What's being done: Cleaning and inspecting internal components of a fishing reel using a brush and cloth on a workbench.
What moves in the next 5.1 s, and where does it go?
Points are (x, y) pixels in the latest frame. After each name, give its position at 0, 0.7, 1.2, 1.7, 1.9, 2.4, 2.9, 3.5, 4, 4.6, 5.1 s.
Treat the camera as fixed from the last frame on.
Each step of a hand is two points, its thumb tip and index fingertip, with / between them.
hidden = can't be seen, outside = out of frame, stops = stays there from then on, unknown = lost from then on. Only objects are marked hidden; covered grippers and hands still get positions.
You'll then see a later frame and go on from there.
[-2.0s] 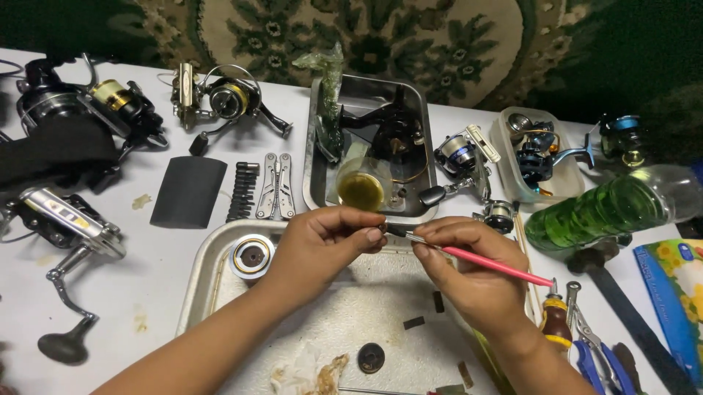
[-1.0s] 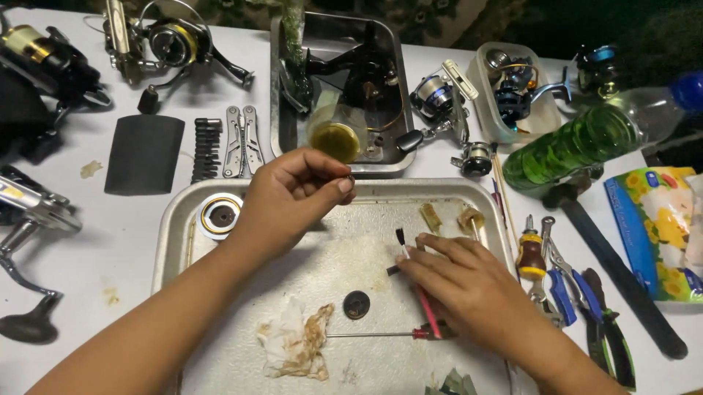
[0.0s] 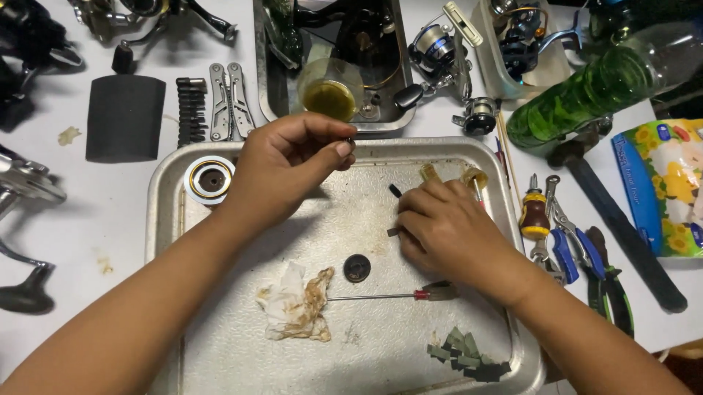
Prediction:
small metal reel bearing: (351, 140) (362, 163) hidden hidden hidden hidden hidden hidden hidden hidden hidden
small dark sandpaper strip: (394, 232) (378, 167) (388, 164) (385, 187) (384, 184) (373, 169) (379, 165) (385, 179) (376, 175) (370, 172) (371, 176)
thin screwdriver with clear and red handle: (394, 296) (394, 296) (394, 296) (394, 296) (394, 296) (390, 296) (459, 181) (423, 234) (430, 217) (432, 207) (435, 200)
left hand: (347, 151)/(352, 136) (354, 168)/(364, 156) (345, 175)/(362, 179) (373, 192)/(377, 179) (370, 190)/(375, 184) (360, 167)/(362, 173) (365, 165)/(373, 165) (361, 177)/(379, 173) (378, 186)/(383, 177) (374, 185)/(380, 168) (371, 184)/(377, 170)
right hand: (399, 236)/(401, 227) (389, 172)/(386, 162) (398, 175)/(392, 161) (385, 199)/(379, 173) (397, 190)/(386, 175) (393, 297)/(396, 298) (445, 194)/(427, 180) (402, 194)/(404, 182) (391, 188)/(397, 181) (397, 191)/(384, 176) (389, 192)/(384, 177)

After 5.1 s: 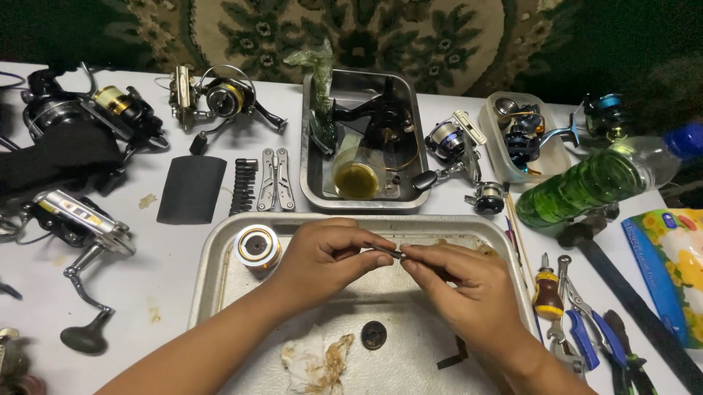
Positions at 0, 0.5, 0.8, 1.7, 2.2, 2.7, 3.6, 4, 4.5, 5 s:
small metal reel bearing: hidden hidden hidden hidden hidden hidden (381, 240) (384, 246) (387, 251) (389, 256)
small dark sandpaper strip: (390, 252) (394, 255) (396, 257) (397, 257) (397, 259) (402, 243) (405, 245) (399, 250) (398, 253) (399, 257)
thin screwdriver with clear and red handle: (445, 275) (438, 281) (442, 279) (448, 280) (445, 280) (452, 267) (457, 263) (461, 266) stops
left hand: (390, 258)/(395, 246) (389, 253)/(387, 251) (394, 259)/(396, 253) (394, 261)/(395, 254) (393, 263)/(394, 256) (353, 222)/(374, 216) (385, 251)/(383, 236) (390, 256)/(388, 242) (393, 262)/(391, 248) (392, 263)/(394, 251)
right hand: (405, 266)/(402, 253) (389, 273)/(391, 252) (395, 264)/(394, 263) (397, 266)/(394, 264) (396, 269)/(395, 265) (412, 253)/(409, 249) stops

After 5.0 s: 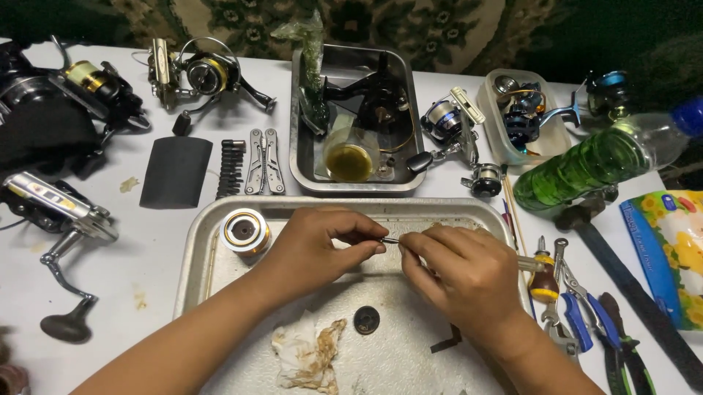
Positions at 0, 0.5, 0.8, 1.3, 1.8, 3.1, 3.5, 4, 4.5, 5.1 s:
small metal reel bearing: (381, 240) (385, 242) (387, 243) (390, 245) hidden (403, 217) (398, 224) (397, 227) (402, 228) (405, 228)
small dark sandpaper strip: (391, 241) (391, 244) (393, 245) (393, 245) hidden (400, 216) (395, 223) (394, 224) (399, 226) (402, 226)
thin screwdriver with clear and red handle: (459, 252) (457, 256) (454, 256) (460, 254) (456, 253) (453, 248) (447, 260) (444, 261) (446, 261) (452, 263)
left hand: (384, 248)/(386, 235) (384, 252)/(386, 241) (380, 250)/(380, 245) (390, 254)/(393, 242) (390, 253)/(394, 243) (407, 289)/(399, 211) (412, 300)/(407, 206) (403, 303)/(402, 211) (399, 311)/(400, 222) (392, 309)/(398, 232)
right hand: (406, 241)/(404, 243) (409, 244)/(404, 246) (398, 248)/(396, 242) (405, 246)/(401, 243) (399, 251)/(397, 246) (415, 228)/(411, 216) (409, 234)/(405, 232) (406, 231)/(402, 229) (409, 235)/(405, 233) (414, 236)/(409, 232)

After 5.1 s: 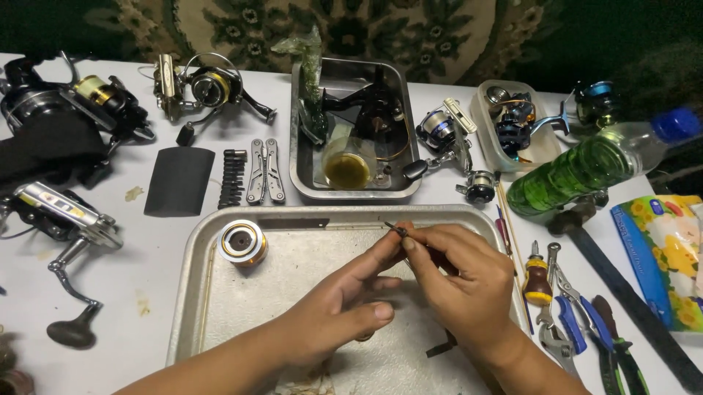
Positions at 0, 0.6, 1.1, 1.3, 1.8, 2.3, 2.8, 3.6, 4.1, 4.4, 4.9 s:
small metal reel bearing: (401, 232) (379, 260) (378, 262) (378, 261) (380, 257) (378, 259) (376, 260) (380, 266) (374, 260) stops
small dark sandpaper strip: (398, 229) (375, 259) (375, 258) (375, 257) (375, 256) (372, 258) (370, 259) (374, 265) (368, 259) stops
thin screwdriver with clear and red handle: (445, 263) (430, 267) (430, 269) (430, 269) (433, 265) (433, 268) (431, 268) (431, 273) (430, 268) (429, 267) (430, 260)
left hand: (388, 308)/(394, 235) (385, 270)/(390, 253) (379, 267)/(382, 257) (379, 267)/(383, 255) (379, 268)/(380, 255) (378, 267)/(383, 257) (376, 269)/(384, 238) (373, 274)/(387, 237) (374, 267)/(381, 236) (375, 267)/(380, 236) (375, 261)/(379, 252)
right hand: (409, 238)/(404, 234) (390, 263)/(389, 261) (389, 263)/(386, 256) (387, 265)/(386, 259) (389, 262)/(388, 257) (393, 267)/(388, 257) (391, 269)/(385, 260) (394, 273)/(393, 271) (388, 275)/(387, 264) (386, 269)/(386, 259) (388, 261)/(386, 252)

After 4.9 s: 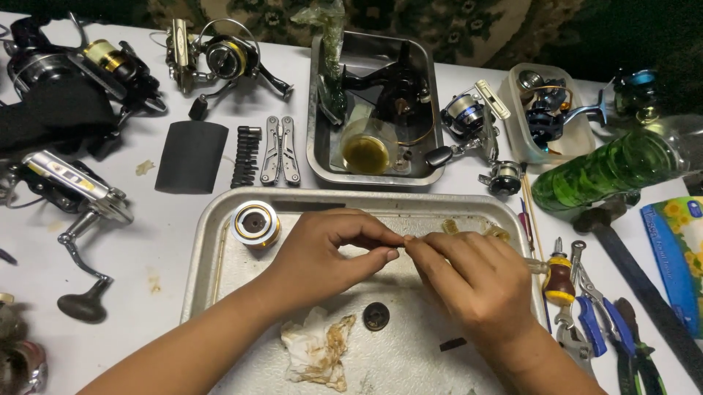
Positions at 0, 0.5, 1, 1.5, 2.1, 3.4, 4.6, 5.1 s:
thin screwdriver with clear and red handle: (459, 256) (460, 260) (454, 264) (457, 269) (453, 270) (457, 266) (444, 265) (449, 264)
left hand: (397, 253)/(402, 244) (398, 260)/(401, 238) (399, 268)/(408, 239) (397, 269)/(408, 242) (397, 272)/(411, 243) (399, 272)/(410, 242) (398, 268)/(399, 261) (399, 270)/(402, 261)
right hand: (413, 254)/(410, 243) (413, 254)/(411, 245) (413, 262)/(413, 255) (418, 264)/(419, 259) stops

